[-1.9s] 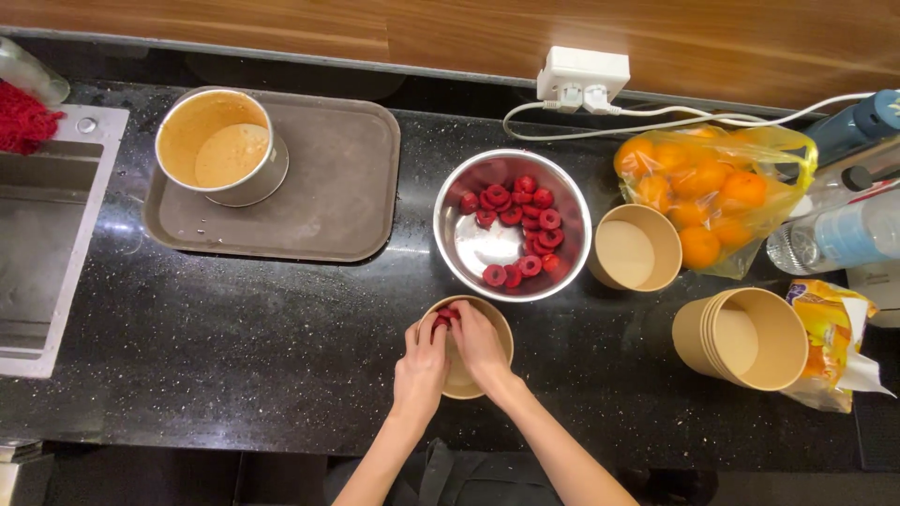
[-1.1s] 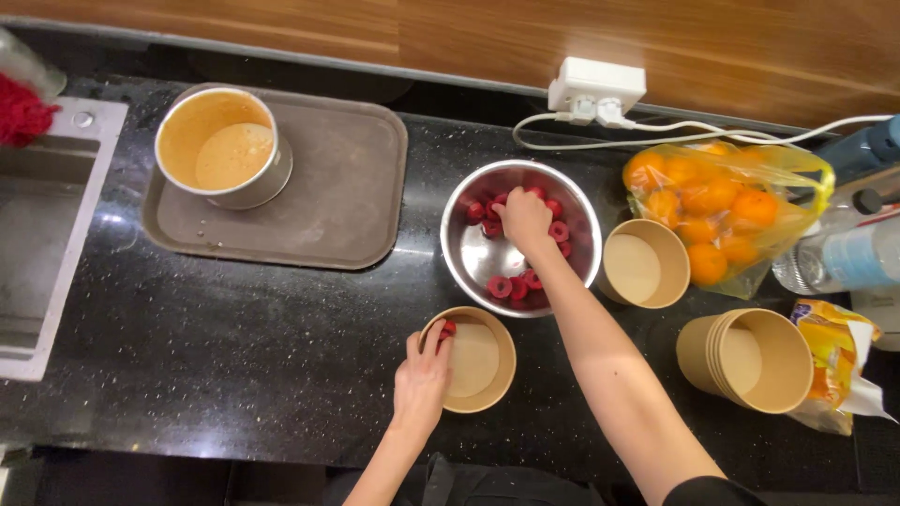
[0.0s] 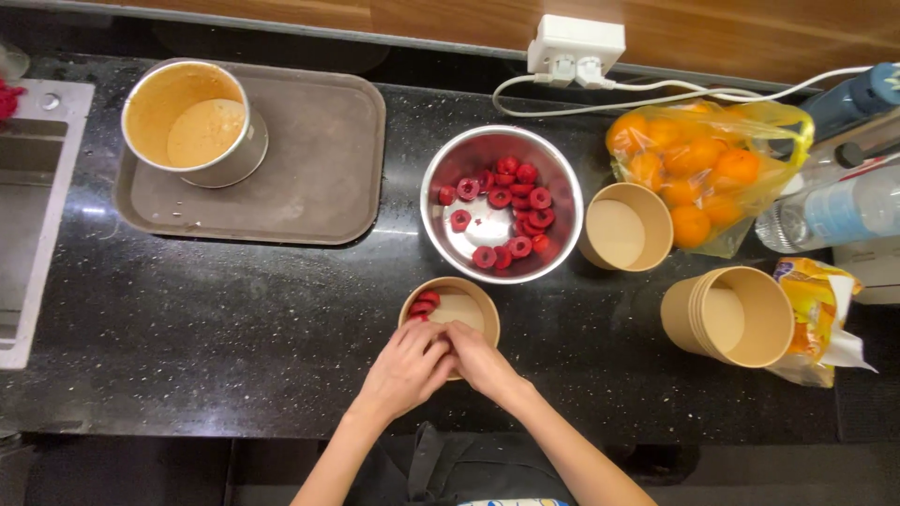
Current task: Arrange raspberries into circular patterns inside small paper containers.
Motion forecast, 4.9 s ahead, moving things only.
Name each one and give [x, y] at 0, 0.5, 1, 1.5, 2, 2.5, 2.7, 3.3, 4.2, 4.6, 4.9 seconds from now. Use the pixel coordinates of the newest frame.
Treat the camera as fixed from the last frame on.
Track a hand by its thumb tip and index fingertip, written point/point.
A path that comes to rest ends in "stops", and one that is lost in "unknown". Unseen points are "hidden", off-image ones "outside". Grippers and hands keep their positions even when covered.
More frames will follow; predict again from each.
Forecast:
red fruit half: [447, 293] [435, 356] [453, 351] stops
red fruit half: [484, 257] [484, 257] [490, 242] [446, 291] hidden hidden hidden hidden hidden hidden hidden
red fruit half: [460, 221] [460, 221] [460, 221] [460, 221] [460, 221] [457, 225] [471, 239] [443, 299] hidden hidden hidden
red fruit half: hidden hidden hidden [500, 259] [500, 259] [500, 259] [500, 259] [500, 259] [463, 290] [450, 295] [446, 297]
left hand: [438, 352]/[434, 332] [431, 384]/[440, 360] [435, 385]/[440, 354] [421, 327]/[413, 327] [430, 328]/[433, 303] [429, 329]/[436, 304] [430, 330]/[435, 305] [428, 328]/[436, 296] [433, 335]/[437, 297] [428, 334]/[434, 301] [441, 336]/[448, 308]
right hand: [445, 356]/[441, 339] [483, 299]/[479, 285] [480, 254]/[491, 242] [452, 300]/[453, 289] [446, 308]/[443, 294] [456, 231]/[467, 218] [462, 248]/[475, 233] [446, 310]/[445, 292] [459, 287]/[466, 276] [452, 305]/[452, 287] [458, 315]/[455, 291]

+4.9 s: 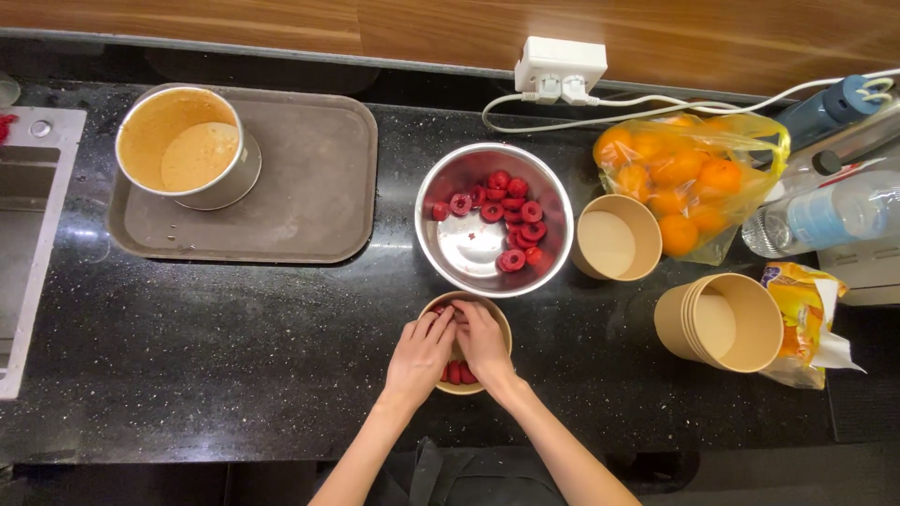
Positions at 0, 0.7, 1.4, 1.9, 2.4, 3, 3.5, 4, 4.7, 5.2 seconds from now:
red fruit half: [513, 259] [503, 251] [444, 303] [453, 307] hidden hidden hidden hidden hidden hidden
red fruit half: [439, 211] [439, 211] [439, 211] [439, 211] [439, 211] [454, 203] [434, 315] hidden hidden hidden
red fruit half: [460, 204] [460, 204] [460, 204] [460, 204] [460, 204] [460, 204] [460, 204] [460, 204] [448, 311] [444, 322]
left hand: [444, 348]/[451, 320] [444, 347]/[450, 317] [433, 347]/[438, 318] [436, 334]/[445, 314] [423, 332]/[441, 309] [423, 353]/[425, 315] [426, 354]/[430, 324] [426, 356]/[434, 321] [422, 355]/[425, 317] [427, 355]/[433, 328]
right hand: [461, 327]/[457, 303] [497, 264]/[507, 245] [450, 309]/[450, 294] [451, 316]/[446, 296] [487, 214]/[489, 204] [450, 222]/[453, 207] [439, 321]/[438, 306] [475, 216]/[482, 208] [448, 315]/[454, 304] [449, 327]/[443, 309]

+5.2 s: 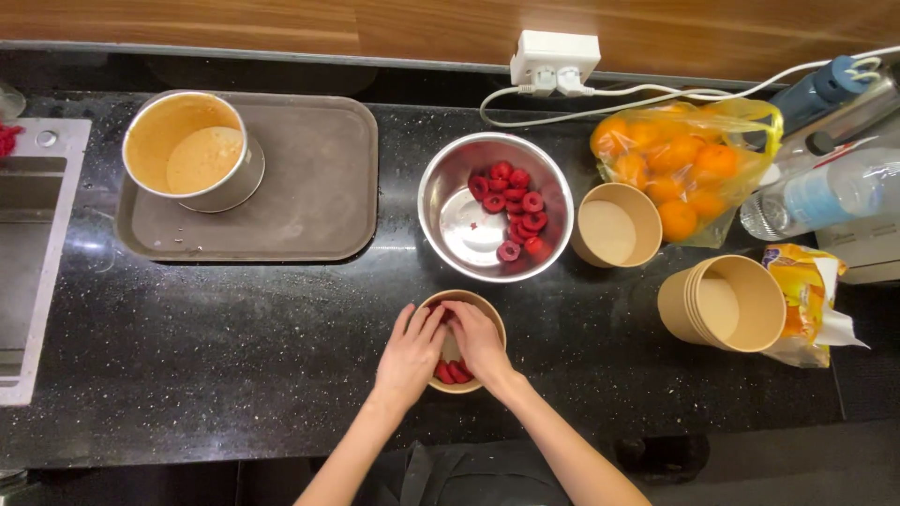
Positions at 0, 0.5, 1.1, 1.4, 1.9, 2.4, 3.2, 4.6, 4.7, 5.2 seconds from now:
red fruit half: [478, 186] [478, 179] [447, 295] [448, 307] hidden hidden hidden hidden hidden hidden
red fruit half: hidden hidden hidden hidden hidden hidden [549, 284] [517, 325] [520, 322] [520, 207]
left hand: [433, 348]/[437, 321] [439, 348]/[441, 307] [444, 347]/[436, 310] [441, 341]/[439, 315] [446, 348]/[444, 314] [441, 344]/[439, 318] [463, 292]/[465, 273] [455, 316]/[462, 300] [454, 315]/[458, 303] [453, 316]/[469, 291]
right hand: [454, 320]/[447, 302] [482, 186]/[489, 177] [451, 305]/[451, 292] [453, 313]/[449, 302] [492, 192]/[497, 182] [507, 185]/[504, 182] [552, 292]/[555, 278] [514, 321]/[508, 309] [514, 318]/[510, 304] [511, 212]/[518, 204]

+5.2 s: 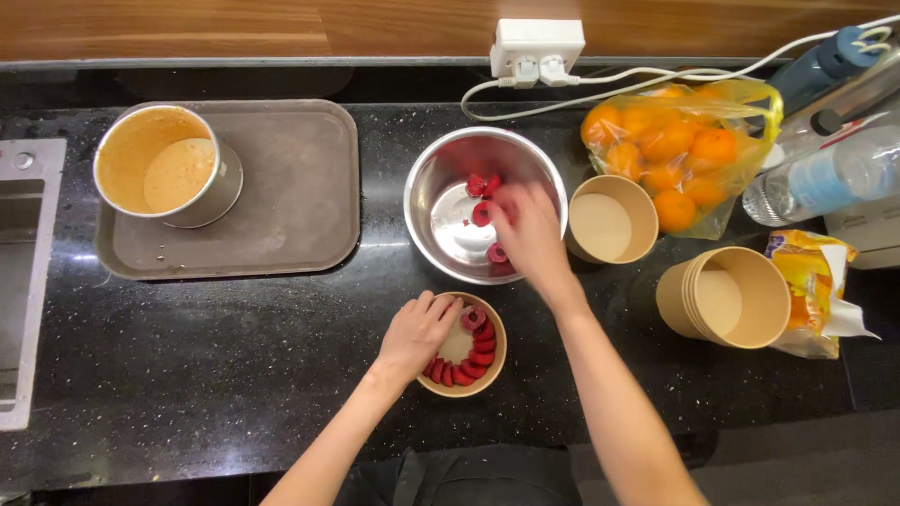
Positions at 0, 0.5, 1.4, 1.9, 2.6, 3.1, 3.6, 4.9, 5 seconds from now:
red fruit half: [475, 186] [461, 190] [451, 307] [457, 305] [457, 302] hidden hidden hidden hidden
left hand: [438, 325]/[453, 298] [395, 320]/[398, 300] [437, 324]/[449, 304] [447, 318]/[442, 307] [439, 318]/[445, 299] [457, 320]/[468, 302] [454, 317]/[462, 304] stops
right hand: [494, 213]/[501, 205] [466, 196]/[470, 185] [459, 323]/[461, 302] [462, 310]/[469, 292] [459, 313]/[465, 299] [483, 323]/[490, 303] [473, 329]/[479, 308] [469, 331]/[478, 308] [477, 324]/[483, 305]

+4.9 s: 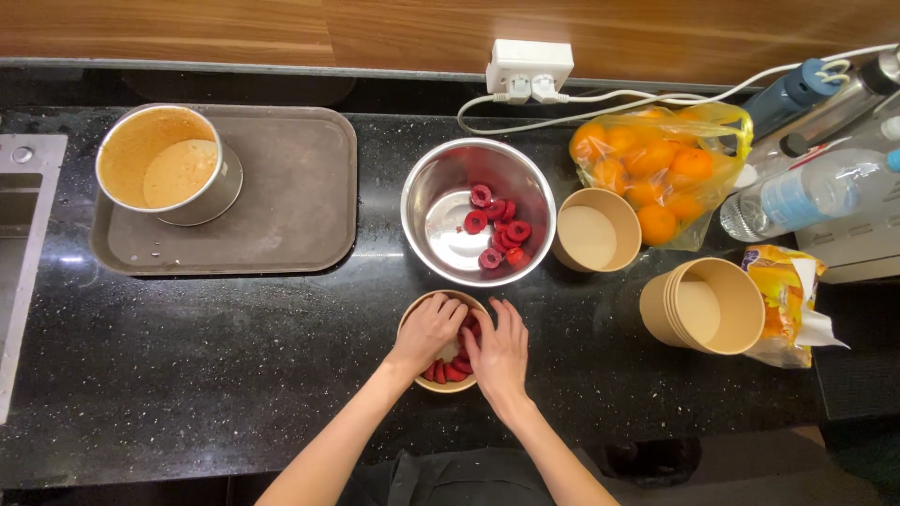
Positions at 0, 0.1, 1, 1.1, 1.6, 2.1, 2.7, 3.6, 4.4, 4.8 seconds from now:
red fruit half: hidden hidden [523, 297] [522, 335] [507, 339] [452, 359] hidden hidden hidden hidden
red fruit half: hidden hidden hidden hidden hidden hidden [507, 214] [475, 329] [450, 348] hidden
left hand: [452, 326]/[461, 307] [453, 324]/[460, 308] [480, 358]/[457, 331] [477, 354]/[460, 331] [447, 344]/[443, 330] [456, 398]/[450, 345] [442, 392]/[447, 342] [449, 357]/[446, 340] [434, 360]/[443, 345] [448, 363]/[448, 346]
right hand: [469, 330]/[478, 308] [477, 322]/[483, 304] [523, 289]/[534, 284] [523, 329]/[530, 323] [498, 344]/[511, 333] [456, 362]/[456, 347] [519, 233]/[519, 222] [470, 337]/[476, 322] [456, 352]/[455, 339] [483, 293]/[486, 288]

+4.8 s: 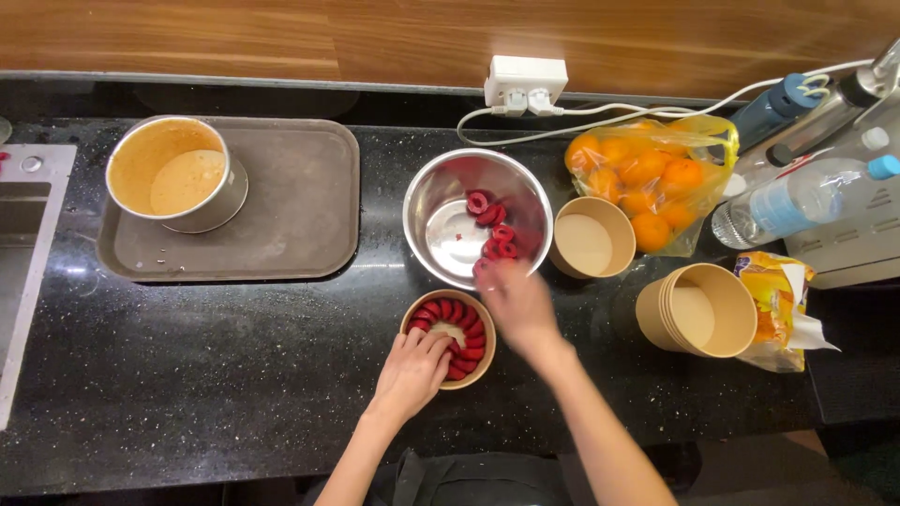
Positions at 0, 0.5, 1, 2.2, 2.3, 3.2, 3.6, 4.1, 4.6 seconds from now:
red fruit half: hidden [493, 244] [466, 323] [446, 335] [446, 335] hidden hidden hidden hidden
red fruit half: hidden hidden [467, 245] [465, 242] [461, 236] [440, 333] hidden hidden hidden
red fruit half: hidden [474, 267] [474, 267] [474, 267] [474, 267] [474, 267] [462, 252] [436, 323] [437, 331]
left hand: [447, 358]/[447, 341] [443, 357]/[445, 335] [446, 358]/[446, 338] [421, 357]/[423, 330] [404, 353]/[406, 327] [424, 352]/[428, 328] [424, 354]/[428, 328] [422, 352]/[427, 327] [369, 363]/[369, 337]
right hand: [479, 288]/[483, 284] [491, 252]/[495, 235] [462, 326]/[463, 312] [465, 248]/[471, 237] [464, 243]/[469, 232] [463, 301]/[456, 289] [463, 263]/[465, 248] [443, 329]/[441, 315] [510, 329]/[509, 315]

